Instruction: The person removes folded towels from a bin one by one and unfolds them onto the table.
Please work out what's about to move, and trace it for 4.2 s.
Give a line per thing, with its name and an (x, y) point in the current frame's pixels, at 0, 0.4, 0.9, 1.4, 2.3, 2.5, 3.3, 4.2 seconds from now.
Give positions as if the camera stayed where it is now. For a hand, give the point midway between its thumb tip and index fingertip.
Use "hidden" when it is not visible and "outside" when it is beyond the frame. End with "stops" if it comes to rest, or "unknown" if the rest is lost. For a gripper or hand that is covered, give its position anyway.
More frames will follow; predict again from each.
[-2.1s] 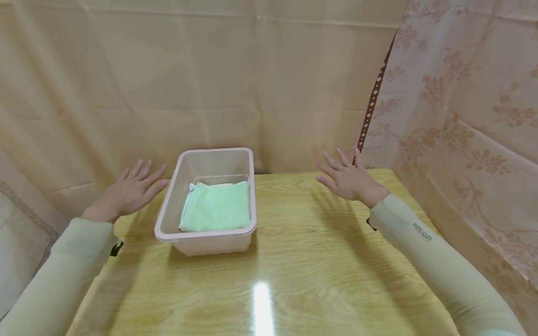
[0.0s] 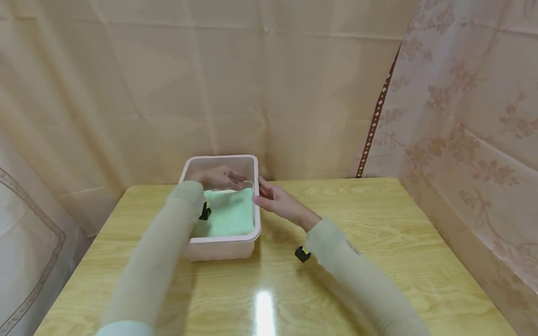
light green towel: (225, 213) (225, 213) (225, 213) (224, 217) (225, 217) (227, 217) (223, 208) (241, 199)
left hand: (246, 184) (248, 188) (248, 195) (247, 199) (245, 199) (247, 197) (245, 181) (253, 163)

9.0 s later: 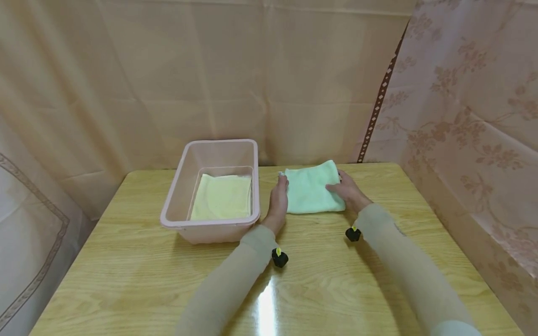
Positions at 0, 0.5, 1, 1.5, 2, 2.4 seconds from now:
left hand: (285, 175) (277, 182) (281, 182) (288, 178) (294, 180) (297, 175)
right hand: (332, 177) (334, 170) (336, 172) (332, 169) (332, 166) (338, 166)

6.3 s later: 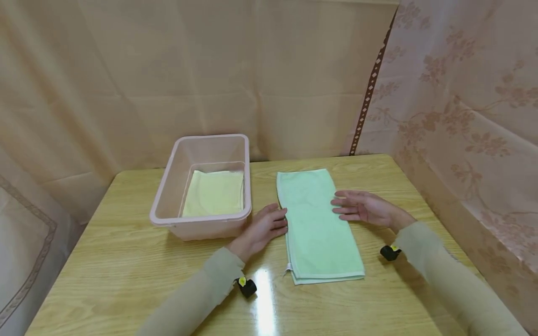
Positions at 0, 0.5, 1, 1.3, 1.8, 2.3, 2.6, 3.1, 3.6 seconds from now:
light green towel: (317, 223) (317, 223) (318, 223) (319, 223) (321, 223) (322, 224) (324, 225) (326, 223) (328, 219)
left hand: (283, 207) (286, 206) (295, 218) (301, 237) (305, 227) (320, 223) (327, 224) (336, 228) (340, 227)
right hand: (341, 196) (340, 196) (338, 194) (329, 188) (312, 179) (298, 183) (302, 187) (311, 181) (331, 172)

